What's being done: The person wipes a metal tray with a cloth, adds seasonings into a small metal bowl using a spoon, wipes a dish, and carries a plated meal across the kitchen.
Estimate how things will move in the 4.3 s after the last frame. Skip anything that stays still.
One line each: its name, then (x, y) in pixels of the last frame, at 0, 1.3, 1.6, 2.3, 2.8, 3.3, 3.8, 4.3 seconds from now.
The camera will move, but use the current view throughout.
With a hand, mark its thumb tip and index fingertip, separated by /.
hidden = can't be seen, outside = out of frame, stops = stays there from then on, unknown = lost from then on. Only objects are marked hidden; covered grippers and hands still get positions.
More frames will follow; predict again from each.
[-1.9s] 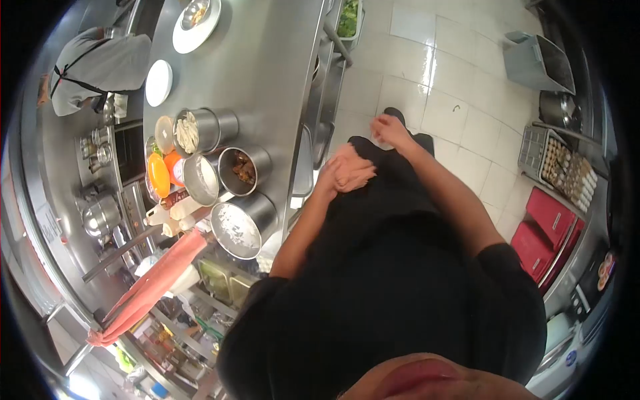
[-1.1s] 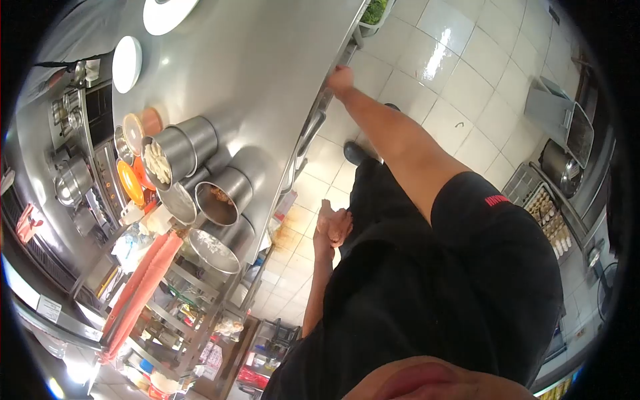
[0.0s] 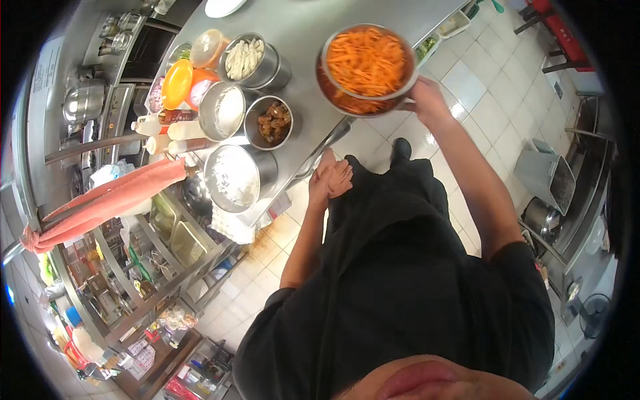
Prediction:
pink wiping cloth: (336, 175) (343, 206) (342, 199) (330, 183) (319, 195) (336, 166) (409, 55) (383, 10)
stacked steel containers of carrot sticks: (366, 68) (312, 66) stops
steel container of green vegetables: hidden hidden (399, 78) (460, 57) (330, 8) (293, 20) stops
left hand: (329, 169)/(329, 165) (345, 192)/(341, 193) (343, 184)/(345, 187) (334, 173)/(333, 173) (318, 191)/(316, 191) (333, 164)/(336, 158) (372, 82)/(381, 73) (389, 101)/(387, 101)
right hand: (403, 80)/(397, 80) (382, 43)/(379, 44) (399, 76)/(398, 77) (482, 75)/(476, 75) (351, 10)/(351, 13) (375, 122)/(375, 123) (418, 39)/(417, 40) (363, 11)/outside

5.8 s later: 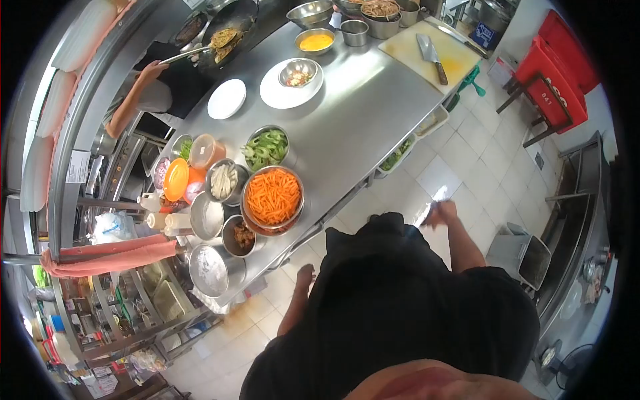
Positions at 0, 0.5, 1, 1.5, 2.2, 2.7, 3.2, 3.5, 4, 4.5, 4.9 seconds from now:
pink wiping cloth: (433, 215) (390, 134) (382, 133) stops
white plate with a small bowl of seasonings: (292, 82) (292, 82) (292, 82) (305, 86) (417, 67) (435, 43) (450, 43) (445, 49) (408, 70) (361, 80) (312, 90)
left hand: (313, 266)/(314, 268) (320, 272)/(318, 271) (323, 286)/(326, 286) (358, 266)/(359, 265) (430, 248)/(429, 248) (449, 210)/(448, 212) (452, 192)/(445, 187) (457, 186)/(449, 189) (464, 212)/(456, 216) (446, 255)/(441, 256) (417, 261)/(412, 264)
right hand: (436, 203)/(437, 208) (389, 122)/(394, 114) (319, 100)/(321, 99) (324, 96)/(324, 90) (448, 75)/(439, 73) (463, 48)/(455, 45) (476, 47)/(469, 44) (471, 51)/(463, 48) (441, 70)/(433, 70) (394, 82)/(387, 82) (346, 107)/(344, 112)

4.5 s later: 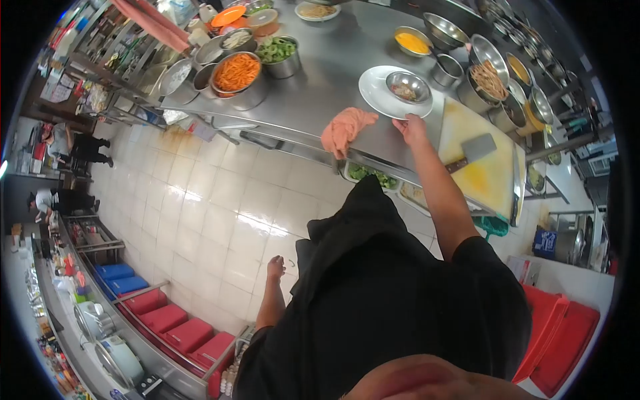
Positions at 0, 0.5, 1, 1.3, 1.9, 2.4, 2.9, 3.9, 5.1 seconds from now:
white plate with a small bowl of seasonings: (396, 92) (358, 58) stops
left hand: (282, 257)/(282, 255) (261, 227)/(260, 226) (253, 237)/(253, 235) (228, 221)/(231, 221) (249, 229)/(247, 230) (296, 254)/(297, 253) (367, 304)/(365, 302) (445, 329)/(446, 324) (467, 392)/(468, 391)
right hand: (406, 115)/(404, 110) (350, 85)/(348, 87) (288, 92)/(286, 87) (293, 147)/(291, 135) (309, 236)/(313, 223) (350, 362)/(357, 357) (399, 396)/(406, 393) outside outside

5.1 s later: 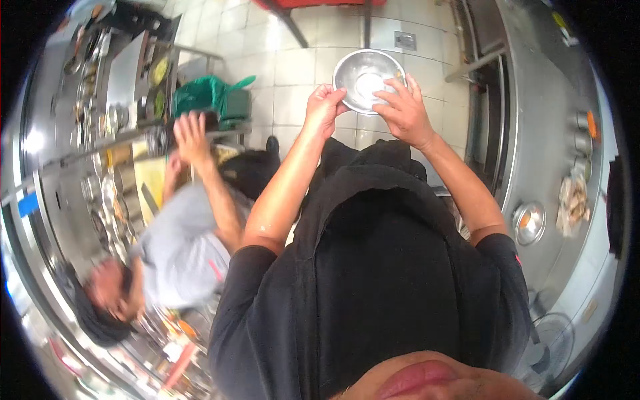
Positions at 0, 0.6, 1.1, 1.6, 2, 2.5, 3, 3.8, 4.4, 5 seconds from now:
pink wiping cloth: (188, 281) (188, 281) (188, 281) (188, 281) (188, 281) (199, 306) (216, 318) (223, 337) (173, 310) (162, 277)
small steel mixing bowl: (369, 81) (301, 141) (252, 222) (249, 297) (242, 308) (221, 319) (221, 324) (233, 339) (253, 331) (249, 336)
left hand: (343, 88)/(338, 91) (292, 159)/(290, 167) (256, 236)/(257, 240) (255, 303)/(259, 308) (247, 316)/(250, 318) (224, 325)/(227, 328) (226, 330)/(229, 333) (234, 343)/(234, 343) (256, 339)/(256, 340) (247, 344)/(248, 346)
right hand: (386, 113)/(381, 103) (313, 116)/(311, 109) (286, 157)/(277, 151) (217, 279)/(207, 271) (184, 302)/(176, 295) (193, 314)/(190, 316) (214, 327)/(215, 326) (224, 345)/(226, 345) (165, 318)/(167, 316) (152, 280)/(153, 279)

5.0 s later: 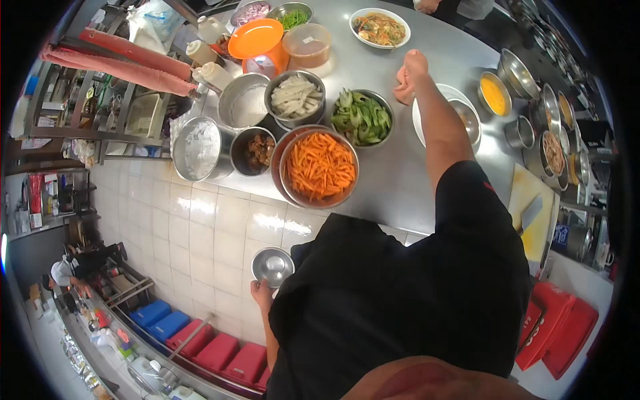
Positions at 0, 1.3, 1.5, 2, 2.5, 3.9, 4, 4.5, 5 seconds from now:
pink wiping cloth: (404, 84) (412, 200) (383, 216) (226, 273) hidden hidden hidden hidden hidden
small steel mixing bowl: (273, 267) (230, 232) (216, 242) (193, 250) (156, 236) (132, 154) (132, 150) (129, 132) (126, 119)
metal seasoning spoon: hidden hidden hidden hidden hidden (111, 80) (112, 79) (115, 71) (112, 110)
left hand: (264, 280)/(261, 282) (227, 246)/(226, 249) (213, 254)/(212, 259) (193, 262)/(192, 267) (157, 248)/(156, 251) (128, 164)/(126, 166) (128, 160)/(126, 162) (124, 142)/(123, 144) (124, 130)/(123, 131)
right hand: (405, 57)/(403, 56) (402, 175)/(406, 167) (376, 202)/(386, 196) (191, 249)/(188, 237) (91, 157)/(92, 152) (112, 78)/(114, 77) (113, 78)/(115, 77) (119, 67)/(120, 67) (118, 105)/(120, 104)

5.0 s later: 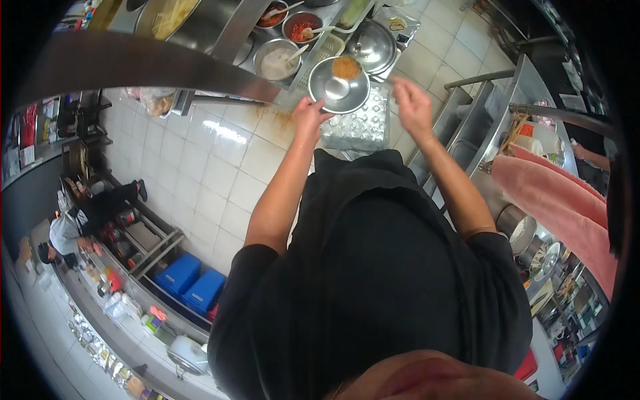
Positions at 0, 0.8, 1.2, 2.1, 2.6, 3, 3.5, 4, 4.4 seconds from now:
small steel mixing bowl: (338, 85) (329, 110) (331, 116) (329, 110) (326, 104) (327, 105) (318, 121) (321, 119) (327, 116)
metal seasoning spoon: (366, 74) outside hidden hidden hidden hidden hidden hidden hidden
white plastic chili spoon: (316, 31) (316, 31) (310, 34) (322, 23) (339, 52) (298, 59) (298, 52) stops
white plastic spoon: (297, 54) (297, 54) (297, 54) (297, 54) (297, 54) (297, 54) (287, 70) (299, 60) (335, 96)
left hand: (323, 100)/(320, 102) (315, 124)/(313, 128) (316, 131)/(315, 133) (315, 125)/(312, 127) (313, 120)/(310, 121) (313, 119)/(310, 121) (306, 136)/(304, 138) (307, 137)/(304, 138) (313, 134)/(312, 135)
right hand: (398, 83)/(394, 78) (339, 3)/outside (321, 33)/(317, 29) (343, 21)/(339, 21) (362, 52)/(357, 52) (323, 59)/(319, 56) (299, 71)/(296, 70) (321, 58)/(318, 60) (362, 100)/(358, 93)

